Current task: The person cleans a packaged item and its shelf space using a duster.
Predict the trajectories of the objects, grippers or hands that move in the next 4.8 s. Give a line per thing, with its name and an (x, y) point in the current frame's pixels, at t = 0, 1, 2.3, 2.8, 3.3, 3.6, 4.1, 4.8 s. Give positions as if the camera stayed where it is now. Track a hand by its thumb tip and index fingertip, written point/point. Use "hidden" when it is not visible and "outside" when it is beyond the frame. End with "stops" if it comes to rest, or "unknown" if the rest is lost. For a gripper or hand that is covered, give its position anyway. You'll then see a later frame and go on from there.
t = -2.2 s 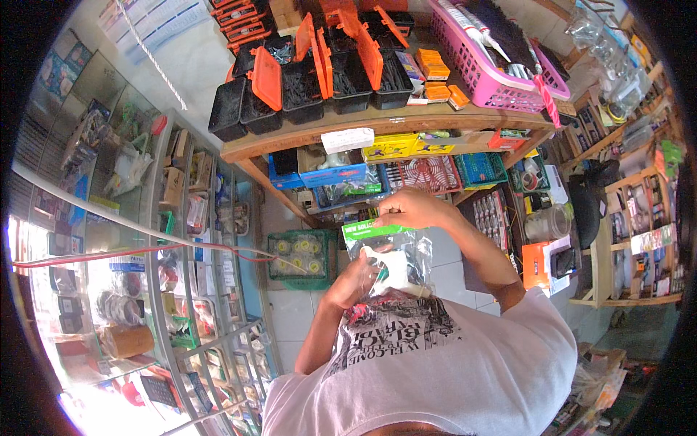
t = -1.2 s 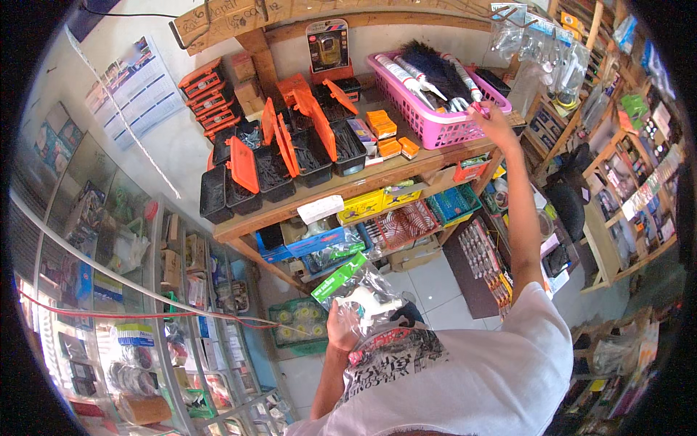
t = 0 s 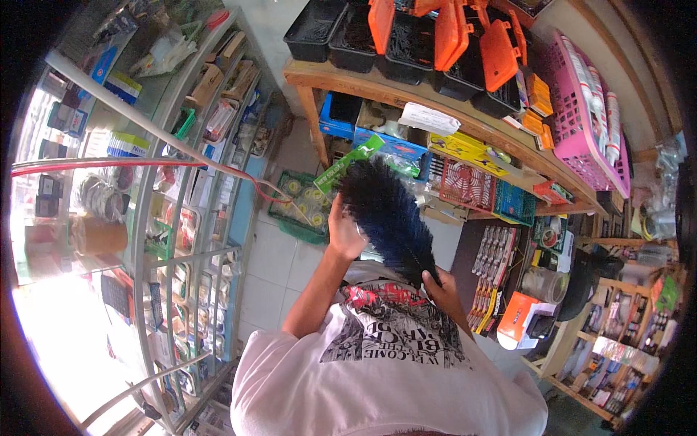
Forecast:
white faucet in clear bag with green header: (357, 180) (350, 178) (347, 183) (358, 191) (359, 186) (371, 199) (378, 210) (383, 212)
dark feather duster with pink handle: (390, 221) (389, 239) (405, 232) (425, 221) (403, 235) (501, 190) (477, 164) (495, 173)
left hand: (342, 190)/(370, 178) (318, 188)/(348, 172) (318, 190)/(347, 182) (329, 188)/(363, 188) (329, 190)/(364, 186) (353, 224)/(366, 192) (383, 271)/(377, 195) (376, 271)/(387, 200)
right hand: (425, 272)/(425, 279) (433, 281)/(429, 282) (434, 278)/(440, 290) (439, 275)/(444, 284) (438, 279)/(441, 281) (448, 252)/(450, 254) (438, 239)/(440, 246) (444, 244)/(443, 247)

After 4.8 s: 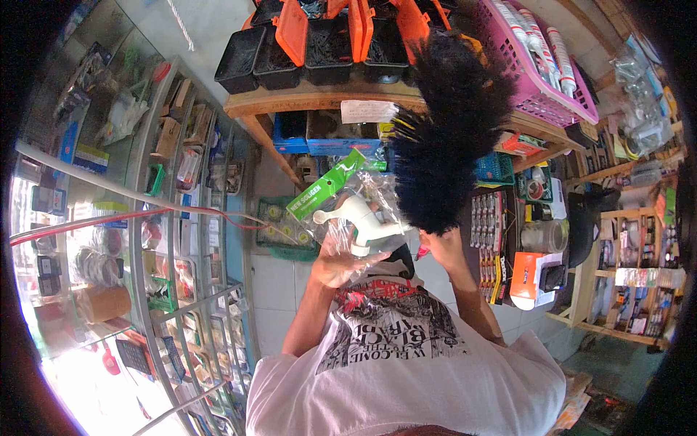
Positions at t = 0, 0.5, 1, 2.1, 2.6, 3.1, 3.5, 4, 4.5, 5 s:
white faucet in clear bag with green header: (351, 211) (323, 190) (322, 196) (325, 214) (323, 209) (311, 217) (336, 184) (333, 176) (322, 172) (303, 165)
dark feather duster with pink handle: (449, 142) (355, 216) (374, 210) (372, 200) (371, 195) (359, 210) (348, 232) (349, 221) (352, 224) (367, 216)
left hand: (357, 269)/(350, 199) (287, 217)/(315, 197) (298, 219)/(321, 195) (274, 229)/(320, 200) (277, 223)/(315, 197) (280, 227)/(317, 197) (280, 222)/(317, 197) (279, 219)/(318, 189) (270, 207)/(314, 172) (255, 207)/(294, 164)
right hand: (420, 226)/(420, 229) (414, 253)/(416, 258) (419, 253)/(418, 259) (417, 245)/(423, 258) (412, 248)/(417, 257) (408, 253)/(409, 261) (404, 255)/(407, 263) (403, 255)/(407, 264) (405, 258)/(409, 266) (412, 257)/(413, 263)

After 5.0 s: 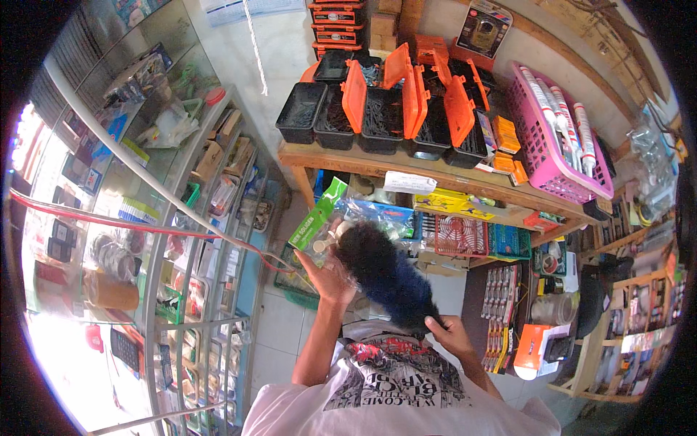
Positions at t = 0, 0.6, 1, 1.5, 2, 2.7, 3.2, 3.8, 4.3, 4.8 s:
white faucet in clear bag with green header: (342, 223) (345, 225) (345, 224) (384, 256) (366, 255) (341, 254) (330, 237) (333, 247) (344, 239) (341, 235)
dark feather duster with pink handle: (390, 278) (382, 287) (384, 286) (485, 198) (365, 263) (398, 233) (383, 270) (393, 275) (369, 306) (376, 290)
left hand: (292, 252)/(334, 220) (292, 251)/(338, 221) (293, 252)/(335, 226) (330, 264)/(380, 242) (357, 261)/(391, 252) (299, 262)/(352, 229) (291, 253)/(343, 213) stops
right hand: (426, 321)/(426, 327) (427, 319)/(429, 326) (430, 320)/(433, 324) (429, 275)/(438, 267) (408, 282)/(414, 267) (425, 305)/(421, 296) (419, 319)/(419, 326) (424, 320)/(427, 329) (418, 323)/(425, 335) (419, 321)/(423, 334)

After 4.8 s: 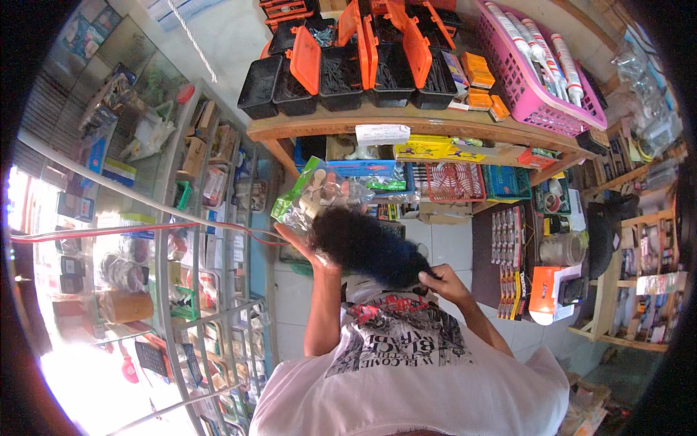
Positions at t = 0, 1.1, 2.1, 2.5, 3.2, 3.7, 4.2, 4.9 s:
white faucet in clear bag with green header: (321, 198) (386, 254) (392, 262) (384, 265) (388, 263) (391, 258) (338, 222) (323, 208)
dark feather duster with pink handle: (372, 249) (421, 172) (452, 178) (421, 171) (424, 167) (429, 163) (388, 217) (390, 234)
left hand: (272, 225)/(316, 178) (375, 283)/(381, 260) (382, 289)/(384, 267) (368, 267)/(380, 258) (355, 243)/(380, 241) (355, 245)/(381, 240) (305, 220)/(328, 199) (286, 217)/(307, 192)
right hand: (420, 274)/(427, 288) (417, 242)/(416, 240) (427, 247)/(428, 239) (415, 245)/(415, 240) (416, 237)/(418, 236) (424, 232)/(425, 229) (429, 258)/(437, 277) (422, 272)/(427, 281)

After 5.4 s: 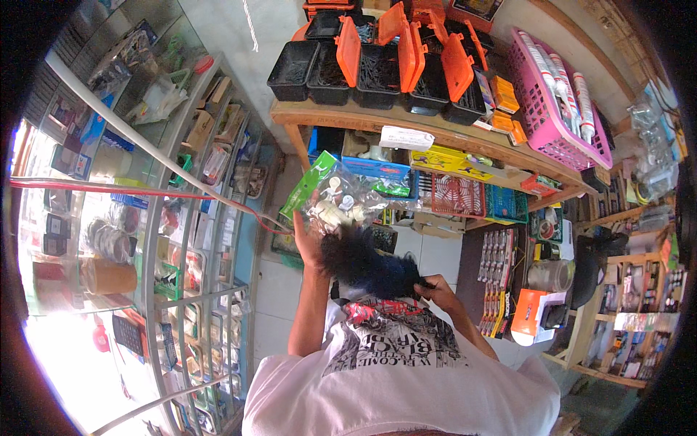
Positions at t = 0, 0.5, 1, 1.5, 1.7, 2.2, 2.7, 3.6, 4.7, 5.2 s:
white faucet in clear bag with green header: (335, 198) (329, 201) (330, 210) (349, 208) (352, 202) (359, 204) (359, 202) (353, 201) (339, 206) (341, 201)
dark feather duster with pink handle: (372, 265) (385, 241) (386, 238) (376, 235) (371, 238) (366, 246) (364, 247) (371, 237) (368, 253) (362, 246)
left hand: (293, 210)/(318, 187) (291, 214)/(322, 190) (293, 219)/(322, 198) (311, 221)/(337, 203) (311, 222)/(336, 204) (315, 223)/(340, 206) (313, 225)/(343, 209) (308, 228)/(338, 207) (292, 223)/(329, 198) (297, 226)/(326, 203)
right hand: (416, 285)/(420, 294) (427, 272)/(435, 285) (432, 270)/(434, 276) (424, 269)/(427, 273) (420, 271)/(422, 276) (415, 274)/(417, 279) (412, 278)/(413, 280) (412, 280)/(414, 282) (413, 287)/(417, 290) (405, 281)/(410, 285)

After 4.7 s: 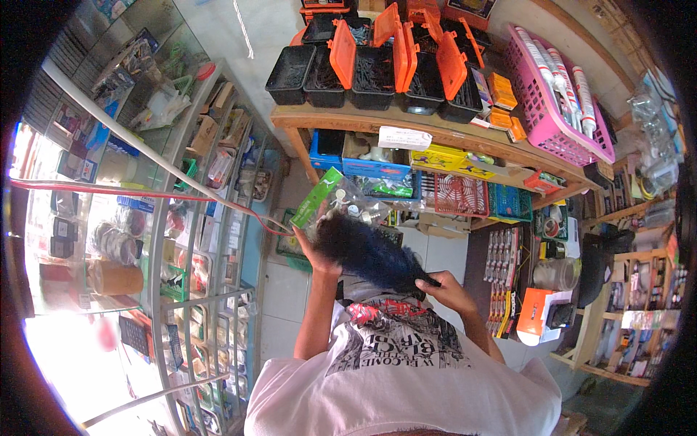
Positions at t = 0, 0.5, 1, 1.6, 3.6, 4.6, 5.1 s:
white faucet in clear bag with green header: (340, 207) (342, 202) (331, 205) (327, 205) (355, 238) (357, 238) (365, 244)
dark feather duster with pink handle: (370, 253) (363, 246) (353, 257) (388, 232) (415, 250) (424, 260) (415, 239)
left hand: (294, 225)/(330, 199) (299, 227)/(327, 205) (286, 226)/(311, 198) (286, 217)/(314, 191) (325, 216)/(358, 216) (322, 217)/(362, 220) (328, 218)/(361, 229)
right hand: (415, 287)/(419, 290) (407, 281)/(412, 285) (400, 285)/(404, 287) (423, 275)/(436, 282) (463, 272)/(478, 282) (473, 279)/(486, 288) (458, 270)/(471, 282)

